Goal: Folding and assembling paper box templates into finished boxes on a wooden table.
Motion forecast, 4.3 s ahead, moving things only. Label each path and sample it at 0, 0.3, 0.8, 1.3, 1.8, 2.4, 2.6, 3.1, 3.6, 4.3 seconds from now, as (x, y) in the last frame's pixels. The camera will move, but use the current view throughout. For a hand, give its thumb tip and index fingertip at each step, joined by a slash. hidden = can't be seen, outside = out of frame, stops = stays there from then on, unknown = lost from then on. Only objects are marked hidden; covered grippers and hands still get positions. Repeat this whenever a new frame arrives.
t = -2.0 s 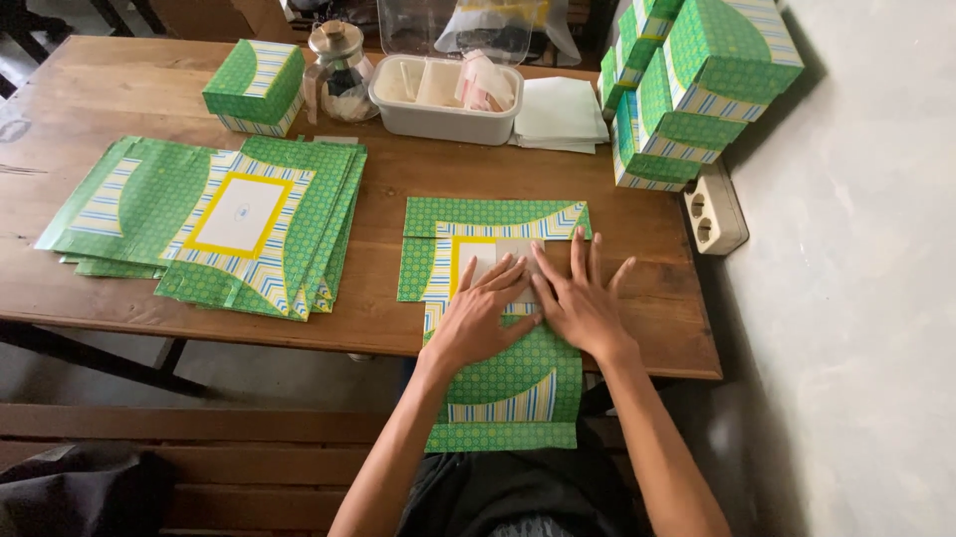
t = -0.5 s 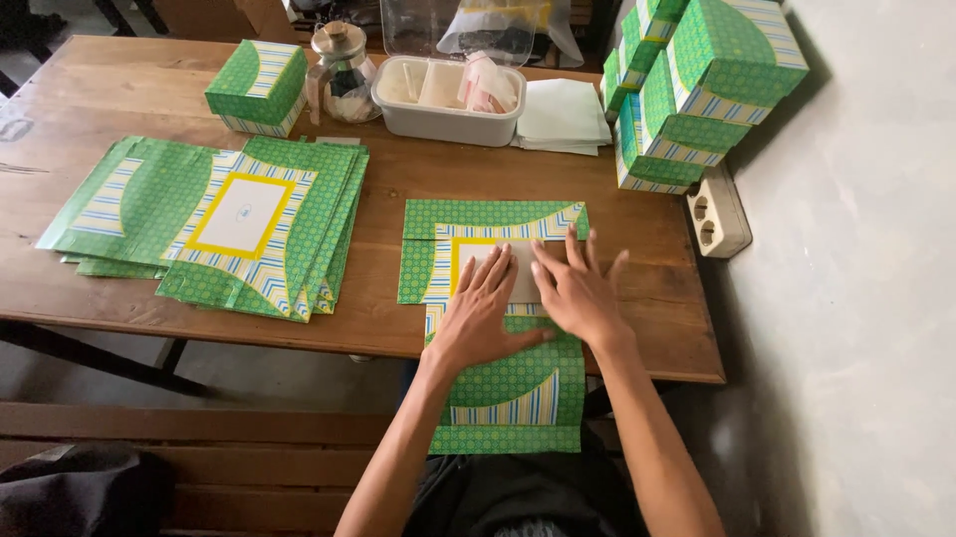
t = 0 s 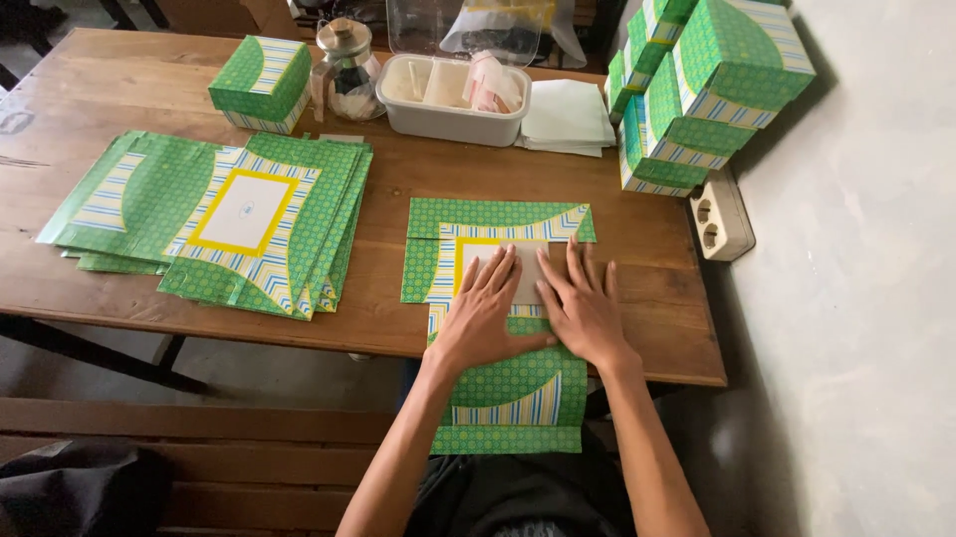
left hand: (562, 344)/(522, 262) (559, 346)/(520, 264) (559, 344)/(520, 264) (560, 345)/(524, 262) (563, 343)/(522, 263) (486, 326)/(438, 263) (466, 332)/(405, 279) (464, 312)/(407, 259) (448, 259)/(403, 207) (441, 249)/(410, 198)
right hand: (538, 280)/(537, 251) (550, 318)/(543, 288) (549, 318)/(542, 290) (534, 258)/(534, 235) (537, 287)/(531, 259) (540, 314)/(536, 292) (514, 311)/(521, 283) (473, 309)/(485, 272) (473, 309)/(483, 273) (488, 313)/(502, 279)

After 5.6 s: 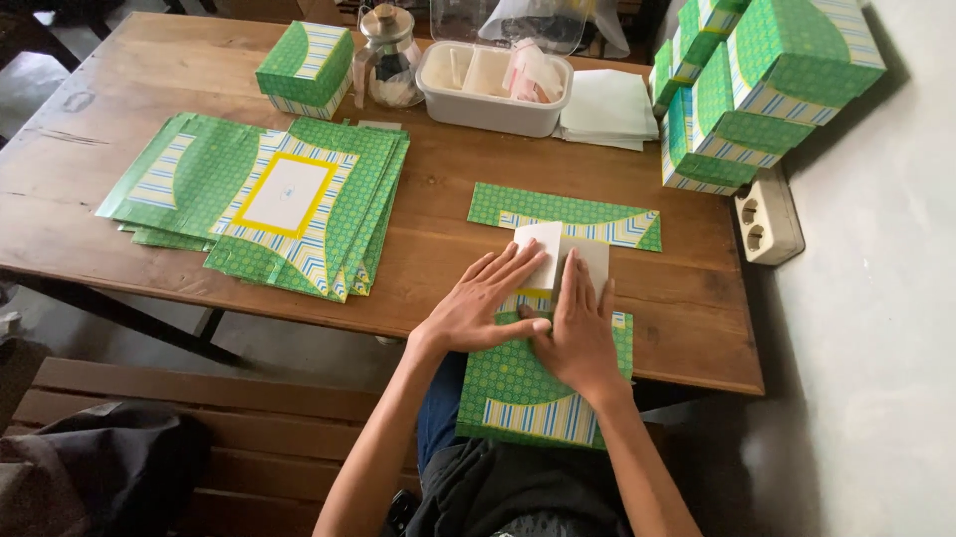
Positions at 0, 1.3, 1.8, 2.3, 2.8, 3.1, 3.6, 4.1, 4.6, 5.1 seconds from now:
left hand: (549, 332)/(547, 253) (539, 324)/(522, 275) (544, 296)/(526, 258) (547, 252)/(525, 224) (540, 320)/(527, 285) (537, 340)/(523, 295) (536, 307)/(522, 273) (536, 258)/(522, 232) (538, 284)/(527, 253) (540, 335)/(524, 296)
right hand: (521, 308)/(568, 254) (524, 312)/(548, 265) stops

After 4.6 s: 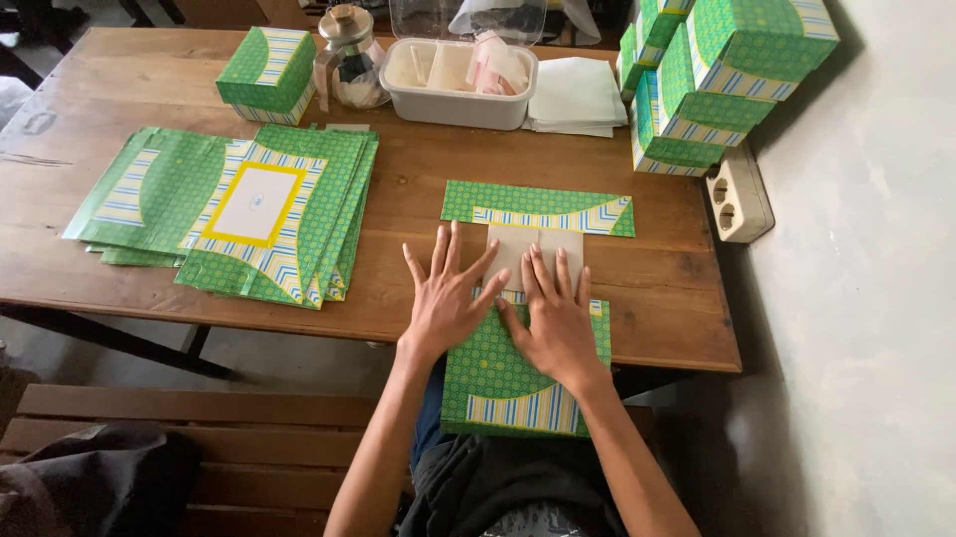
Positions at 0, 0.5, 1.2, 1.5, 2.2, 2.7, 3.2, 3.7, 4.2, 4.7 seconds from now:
green patterned paper box template: (532, 300) (531, 300) (533, 299) (533, 299) (533, 301) (531, 297) (523, 287) (546, 309) (487, 201) (416, 44)
left hand: (510, 276)/(499, 245) (512, 327)/(497, 289) (514, 266)/(498, 242) (515, 243)/(498, 221) (512, 310)/(493, 264) (486, 272)/(478, 281) (448, 263)/(451, 282) (483, 275)/(501, 267) (395, 178)/(407, 165) (388, 65)/(381, 34)
right hand: (495, 301)/(523, 258) (500, 305)/(525, 260) (496, 305)/(524, 259) (495, 301)/(522, 258) (506, 305)/(529, 259) (554, 279)/(571, 242) (636, 265)/(644, 280) (617, 291)/(605, 274) (620, 280)/(604, 246) (626, 276)/(608, 256)

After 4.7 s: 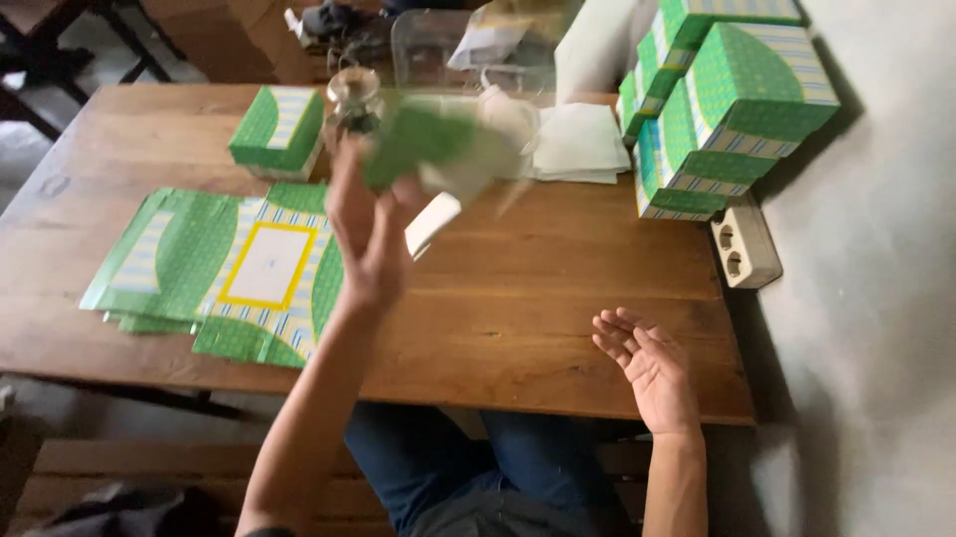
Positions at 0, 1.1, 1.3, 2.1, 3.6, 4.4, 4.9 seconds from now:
green patterned paper box template: (441, 157) (518, 337) (522, 335) (526, 338) (546, 344) stops
left hand: (415, 179)/(407, 148) (516, 337)/(518, 288) (543, 364)/(539, 299) (548, 372)/(548, 307) (550, 329)/(528, 285) (555, 333)/(508, 288) (591, 351)/(610, 303)
right hand: (641, 332)/(622, 310) (611, 306)/(601, 292) (597, 302)/(590, 290) (604, 322)/(587, 306) (656, 406)/(638, 381) (653, 434)/(656, 403) (675, 437)/(703, 398)

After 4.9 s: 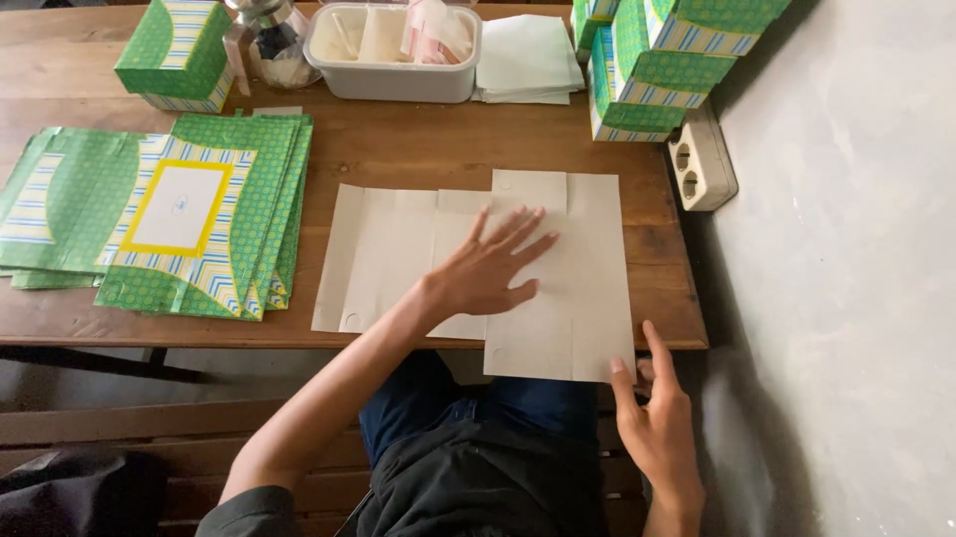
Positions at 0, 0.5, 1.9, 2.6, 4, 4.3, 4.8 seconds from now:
green patterned paper box template: (485, 273) (484, 269) (461, 267) stops
left hand: (537, 284)/(557, 232) (555, 304)/(562, 236) (540, 262)/(547, 224) (547, 301)/(535, 216) (557, 324)/(542, 222) (558, 323)/(541, 223) (554, 320)/(529, 219)
right hand: (619, 364)/(651, 324) (674, 317)/(631, 278) (513, 307)/(520, 269) (578, 343)/(573, 312) (553, 260)/(587, 218) (551, 225)/(586, 182) (546, 201)/(589, 167)

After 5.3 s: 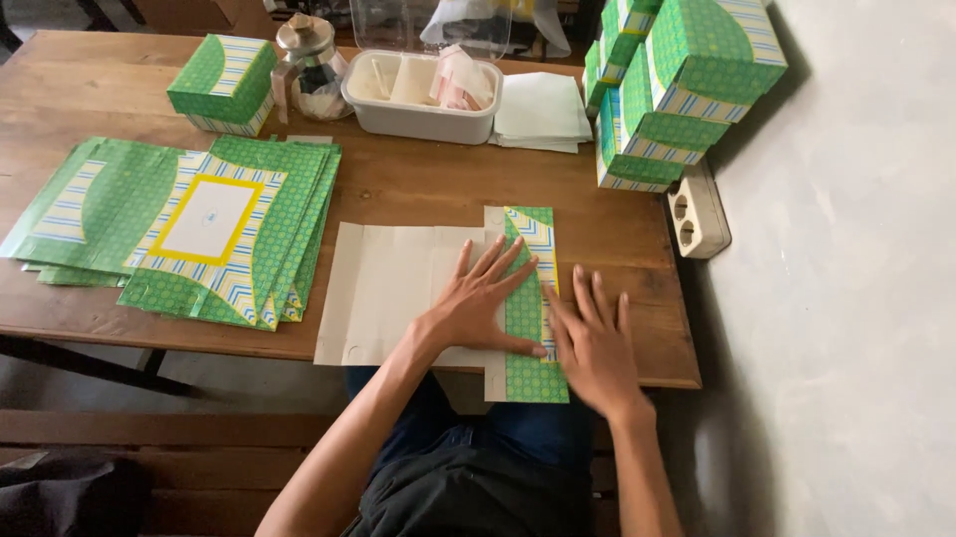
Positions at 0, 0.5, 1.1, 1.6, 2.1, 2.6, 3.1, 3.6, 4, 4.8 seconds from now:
left hand: (543, 361)/(539, 260) (536, 359)/(541, 259) (544, 363)/(542, 263) (543, 363)/(541, 263) (536, 357)/(540, 260) (538, 360)/(541, 260) (539, 359)/(541, 262) (544, 366)/(544, 261) (548, 347)/(523, 227) (482, 251)/(490, 209)
right hand: (550, 317)/(543, 283) (545, 379)/(551, 333) (541, 280)/(550, 252) (544, 287)/(554, 255) (545, 356)/(552, 311) (542, 401)/(554, 351) (546, 335)/(545, 303) (545, 264)/(555, 232) (537, 302)/(543, 267) (563, 317)/(533, 303)

